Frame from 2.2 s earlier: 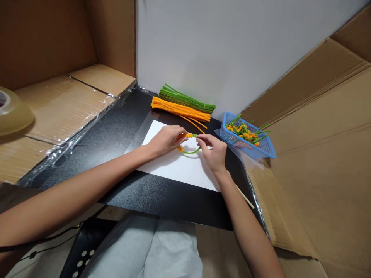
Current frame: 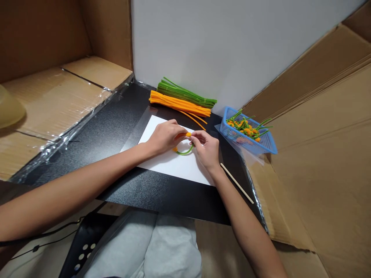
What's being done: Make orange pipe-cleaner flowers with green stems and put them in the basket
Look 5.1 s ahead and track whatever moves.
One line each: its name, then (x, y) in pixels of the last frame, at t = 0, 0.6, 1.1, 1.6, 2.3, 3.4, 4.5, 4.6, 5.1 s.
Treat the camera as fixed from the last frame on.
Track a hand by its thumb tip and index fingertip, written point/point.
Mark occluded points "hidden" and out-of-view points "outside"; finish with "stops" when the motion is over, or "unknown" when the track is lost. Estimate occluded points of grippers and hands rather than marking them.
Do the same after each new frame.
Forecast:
orange pipe-cleaner flower with green stem: (186, 141) (187, 135) (188, 136) (189, 133) (187, 134) (186, 135) (186, 126) (185, 125) (182, 136)
left hand: (187, 135)/(186, 135) (187, 130)/(183, 130) (187, 133)/(184, 132) (184, 126)/(183, 128) (182, 124)/(180, 127) (177, 133)/(178, 134) (184, 134)/(188, 120) (184, 132)/(186, 120) (189, 139)/(188, 134)
right hand: (192, 135)/(191, 137) (193, 134)/(194, 134) (196, 135)/(196, 135) (198, 132)/(199, 132) (198, 133)/(197, 137) (196, 134)/(194, 134) (197, 135)/(192, 135) (196, 136)/(192, 135) (191, 137)/(186, 137)

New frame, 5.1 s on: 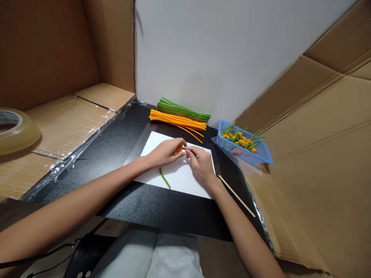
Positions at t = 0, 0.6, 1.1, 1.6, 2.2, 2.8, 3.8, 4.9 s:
orange pipe-cleaner flower with green stem: (179, 150) (179, 151) (183, 148) (185, 147) (189, 151) (189, 148) (186, 150) (188, 153)
left hand: (186, 153)/(185, 148) (182, 152)/(182, 152) (180, 147)/(177, 152) (181, 146)/(179, 150) (183, 150)/(182, 151) (184, 152)/(183, 156) (190, 144)/(187, 146) (189, 146)/(185, 148)
right hand: (187, 151)/(183, 151) (188, 151)/(186, 154) (194, 149)/(191, 151) (195, 149)/(191, 150) (186, 150)/(187, 150) (188, 147)/(189, 146) (188, 147)/(187, 150) (184, 152)/(184, 151)

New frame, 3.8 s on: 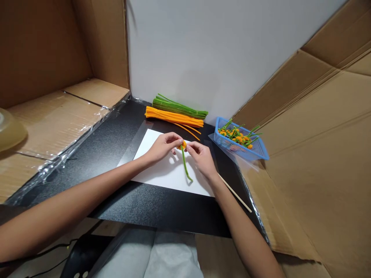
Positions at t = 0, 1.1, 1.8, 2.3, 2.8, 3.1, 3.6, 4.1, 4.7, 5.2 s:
orange pipe-cleaner flower with green stem: (183, 148) (184, 151) (176, 148) (174, 152) (171, 153) (170, 153) (173, 153) (170, 155) (172, 157) (176, 153)
left hand: (187, 141)/(184, 143) (186, 143)/(182, 145) (181, 131)/(179, 145) (184, 134)/(174, 150) (183, 139)/(171, 150) (183, 133)/(172, 149) (182, 129)/(174, 150) (181, 132)/(169, 152) (181, 133)/(173, 155) (184, 139)/(178, 148)
right hand: (185, 145)/(184, 148) (181, 150)/(181, 149) (180, 148)/(180, 149) (179, 151)/(177, 152) (174, 153)/(174, 153) (177, 152)/(174, 154) (180, 154)/(174, 155) (174, 156)/(172, 156) (175, 159)/(173, 159) (178, 153)/(176, 152)

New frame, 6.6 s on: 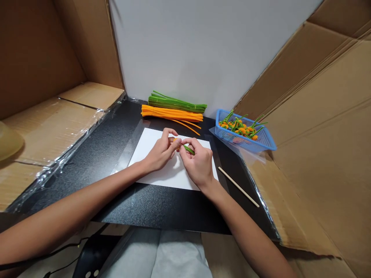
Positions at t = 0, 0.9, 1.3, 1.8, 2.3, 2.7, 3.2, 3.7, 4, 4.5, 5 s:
orange pipe-cleaner flower with green stem: (179, 146) (181, 143) (176, 138) (177, 141) (180, 145) (175, 139) stops
left hand: (182, 140)/(178, 138) (183, 139)/(183, 143) (178, 136)/(176, 136) (178, 143)/(180, 143) (181, 145)/(181, 146) (180, 143)/(178, 141) (183, 146)/(178, 141) (184, 148)/(179, 143) (183, 148)/(178, 143) (183, 147)/(174, 139) (181, 144)/(176, 140)
right hand: (182, 146)/(179, 146) (182, 143)/(181, 147) (186, 141)/(186, 141) (188, 140)/(186, 142) (188, 141)/(186, 143) (191, 139)/(189, 135) (181, 143)/(180, 143) (185, 140)/(186, 139) (184, 141)/(189, 135) (183, 141)/(179, 138) (183, 141)/(183, 140)

